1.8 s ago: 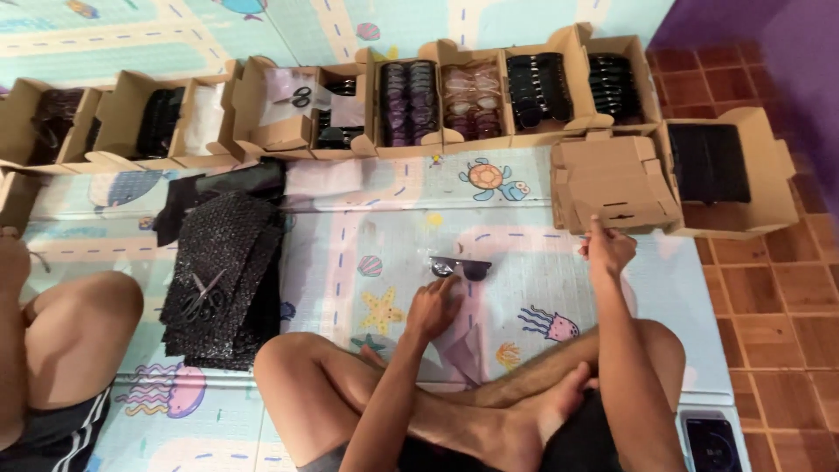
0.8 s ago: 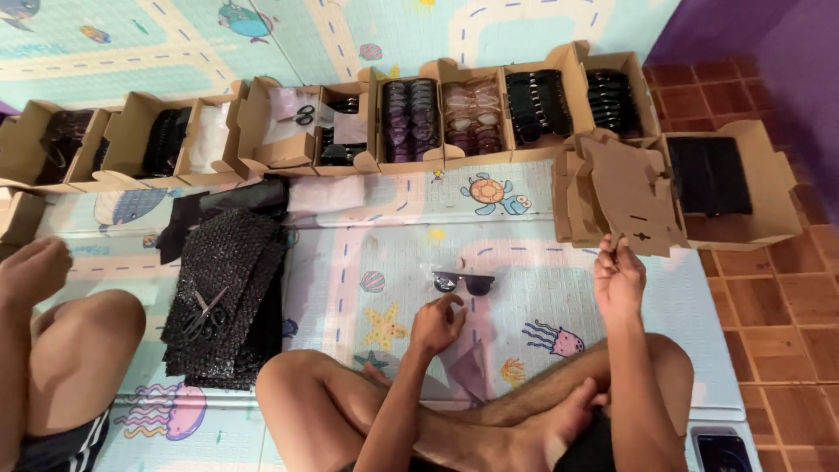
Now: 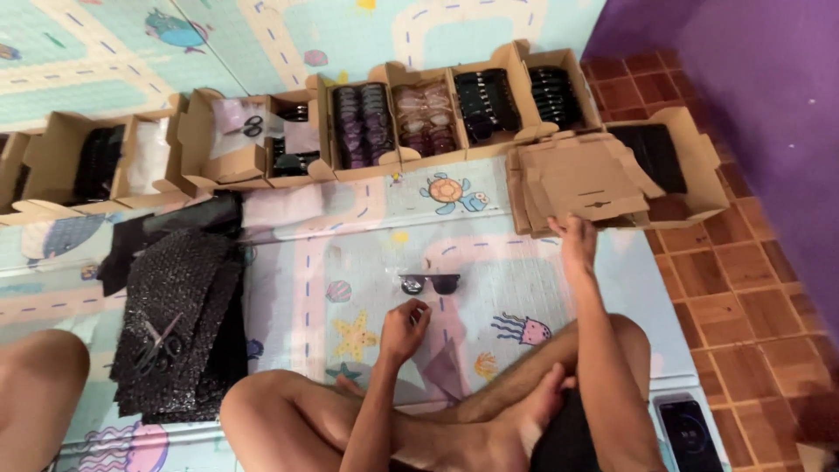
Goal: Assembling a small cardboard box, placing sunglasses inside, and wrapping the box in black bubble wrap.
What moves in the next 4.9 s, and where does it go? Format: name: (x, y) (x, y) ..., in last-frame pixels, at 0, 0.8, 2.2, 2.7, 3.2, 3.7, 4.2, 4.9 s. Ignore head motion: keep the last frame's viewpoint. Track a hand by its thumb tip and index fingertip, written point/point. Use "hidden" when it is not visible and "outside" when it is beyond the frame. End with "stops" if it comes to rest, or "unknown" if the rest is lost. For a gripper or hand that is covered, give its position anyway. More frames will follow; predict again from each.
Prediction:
small folding cardboard box: (590, 177) (573, 183) (436, 317) (437, 331) (443, 335) (450, 344) (454, 343) (441, 360)
left hand: (428, 311)/(427, 310) (427, 309)/(425, 307) (387, 301)/(389, 290) (397, 302)/(393, 300) (403, 305)/(397, 299) (396, 302)/(400, 316) (402, 307)/(400, 317) (420, 322)/(422, 317)
right hand: (570, 218)/(564, 218) (588, 226)/(578, 237) (486, 282)/(490, 263) (477, 285)/(478, 280) (469, 289)/(469, 285) (478, 285)/(485, 308) (475, 289)/(474, 292) (453, 312)/(454, 310)

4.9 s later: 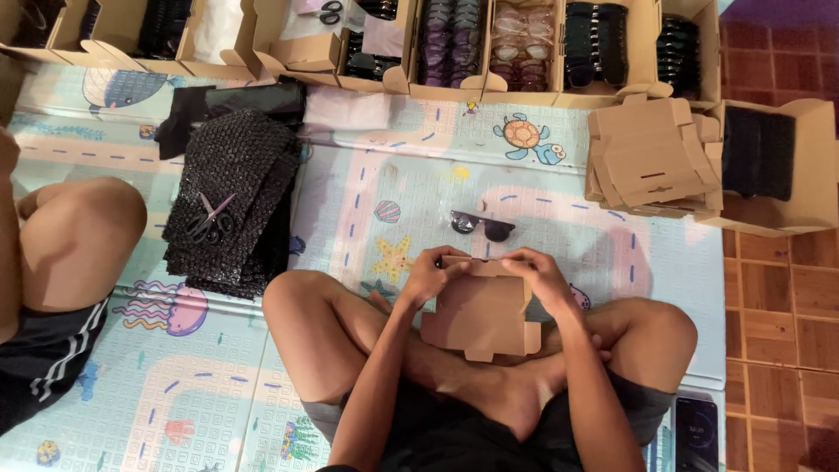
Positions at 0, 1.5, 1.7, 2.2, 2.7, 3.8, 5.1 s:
small folding cardboard box: (481, 304) (480, 307) (480, 308) (481, 307) (484, 314) (465, 199) (401, 208)
left hand: (470, 262)/(472, 257) (471, 268)/(474, 260) (472, 265)/(475, 259) (475, 266)/(476, 259) (480, 284)/(480, 271) (430, 230)/(427, 216) (368, 230)/(382, 238)
right hand: (502, 261)/(502, 260) (490, 270)/(491, 261) (492, 266)/(494, 259) (493, 269)/(493, 256) (511, 250)/(496, 263) (495, 279)/(495, 247) (517, 247)/(515, 235)

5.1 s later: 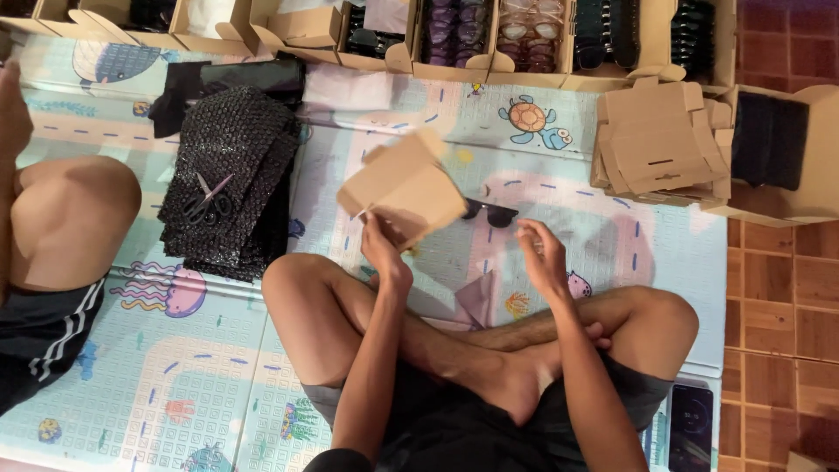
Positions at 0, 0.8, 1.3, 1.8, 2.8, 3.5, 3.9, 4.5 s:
small folding cardboard box: (402, 193) (403, 196) (486, 231) (482, 240) (482, 234) (484, 237) (485, 233) (483, 225)
black sunglasses in clear sleeve: (486, 212) (488, 213) (552, 205) (482, 235) (485, 254) (488, 259) (487, 254) (488, 246)
left hand: (368, 215)/(382, 223) (367, 215)/(369, 218) (444, 217)/(451, 227) (441, 210)/(441, 205) (450, 243)/(459, 239) (468, 280)/(450, 254) (464, 274)/(452, 245) (456, 268)/(451, 231)
right hand: (520, 234)/(518, 222) (514, 222)/(520, 219) (589, 223)/(595, 217) (517, 233)/(518, 229) (518, 246)/(511, 242) (506, 286)/(511, 246) (510, 274)/(509, 243) (508, 268)/(520, 225)

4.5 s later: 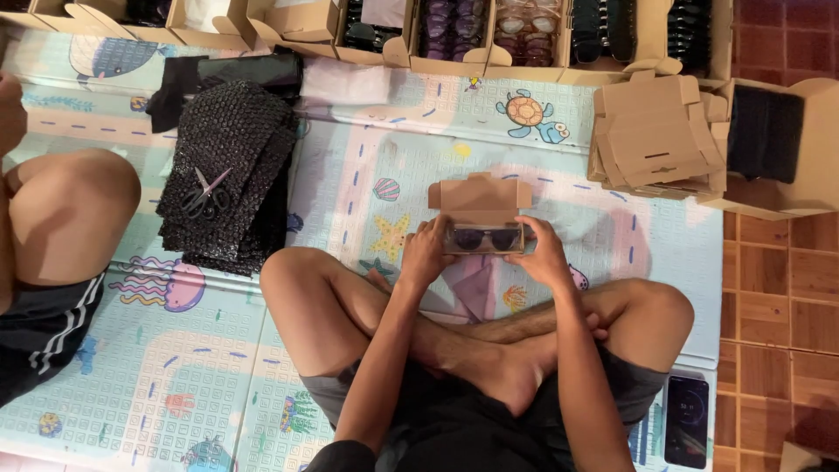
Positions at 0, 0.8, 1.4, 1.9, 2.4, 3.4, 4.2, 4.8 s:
black sunglasses in clear sleeve: (485, 239) (482, 233) (486, 216) (485, 215) (484, 218) (478, 236) (478, 242) hidden
left hand: (454, 261)/(449, 224) (465, 246)/(453, 224) (469, 241)/(410, 185) (471, 236)/(441, 187) (466, 236)/(436, 193) (442, 220)/(425, 198) (448, 219)/(443, 214) (473, 249)/(472, 226)
right hand: (506, 261)/(518, 217) (504, 245)/(517, 221) (512, 240)/(551, 199) (507, 240)/(529, 198) (508, 237)/(527, 204) (528, 223)/(521, 233) (516, 230)/(517, 222) (505, 239)/(497, 220)

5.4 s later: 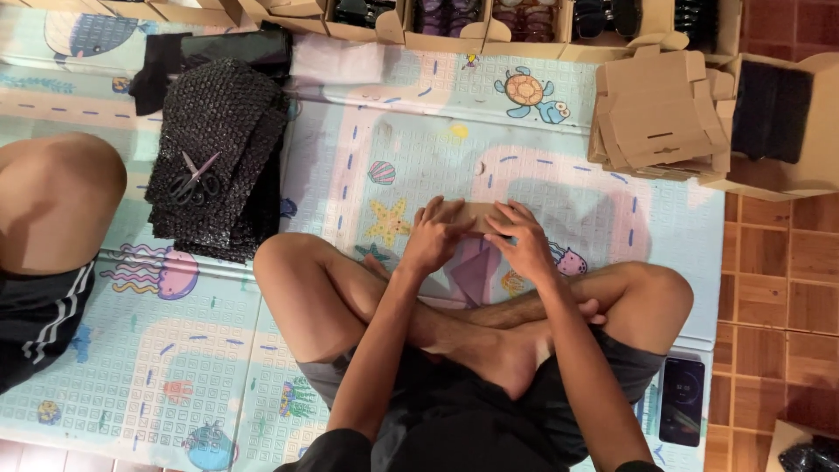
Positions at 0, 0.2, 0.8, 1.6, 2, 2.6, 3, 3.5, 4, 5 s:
left hand: (464, 233)/(472, 225) (464, 234)/(473, 225) (463, 234)/(473, 226) (466, 238)/(476, 227) (470, 237)/(475, 227) (470, 238)/(472, 231) (470, 236)/(476, 229) (466, 236)/(459, 197) (463, 229)/(429, 204) (455, 223)/(426, 197)
right hand: (488, 234)/(486, 215) (488, 235)/(485, 215) (484, 237)/(486, 214) (483, 236)/(487, 220) (485, 234)/(488, 217) (488, 241)/(489, 218) (485, 237)/(482, 221) (478, 233)/(480, 220) (471, 229)/(484, 225) (474, 228)/(490, 202)

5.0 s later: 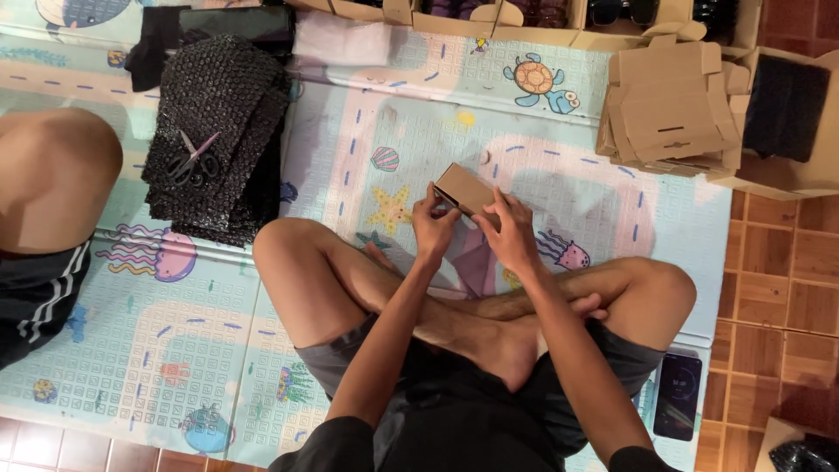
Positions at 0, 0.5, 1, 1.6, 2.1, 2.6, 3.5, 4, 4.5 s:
left hand: (458, 210)/(429, 182) (455, 208)/(429, 183) (468, 203)/(429, 183) (468, 204)/(432, 186) (474, 217)/(448, 178) (473, 221)/(483, 201) stops
right hand: (477, 215)/(495, 189) (478, 217)/(494, 189) (476, 216)/(494, 187) (476, 218)/(486, 205) (479, 219)/(480, 206) (495, 223)/(485, 204) (493, 220)/(483, 198) (497, 232)/(486, 204) (497, 240)/(488, 207)

